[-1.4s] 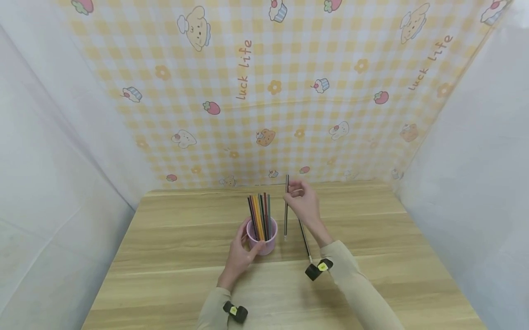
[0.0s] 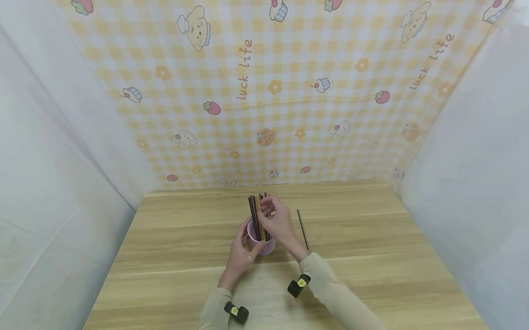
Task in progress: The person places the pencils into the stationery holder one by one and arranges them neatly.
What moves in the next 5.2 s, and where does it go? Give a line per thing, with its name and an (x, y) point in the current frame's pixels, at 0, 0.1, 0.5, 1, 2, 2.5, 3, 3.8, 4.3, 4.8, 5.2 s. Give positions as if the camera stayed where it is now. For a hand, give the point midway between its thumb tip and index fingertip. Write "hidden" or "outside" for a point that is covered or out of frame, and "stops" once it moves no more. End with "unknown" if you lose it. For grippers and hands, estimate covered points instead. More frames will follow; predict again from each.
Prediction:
dark striped pencil: (304, 236) (304, 236) (304, 236) (304, 236) (304, 236) (304, 236) (305, 235) (305, 234) (308, 230) (305, 224) (302, 217)
right hand: (256, 210) (257, 210) (264, 206) (277, 201) (295, 208) (297, 216) (298, 221) (298, 222) (300, 215) (301, 208) (300, 201)

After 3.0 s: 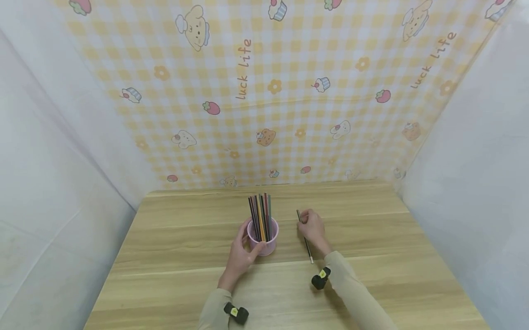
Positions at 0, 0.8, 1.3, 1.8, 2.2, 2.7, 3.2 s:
dark striped pencil: (305, 237) (305, 235) (308, 231) (305, 225) (301, 218) (296, 209) (290, 197)
right hand: (298, 222) (299, 223) (300, 215) (301, 209) (300, 202) (297, 192) (291, 181)

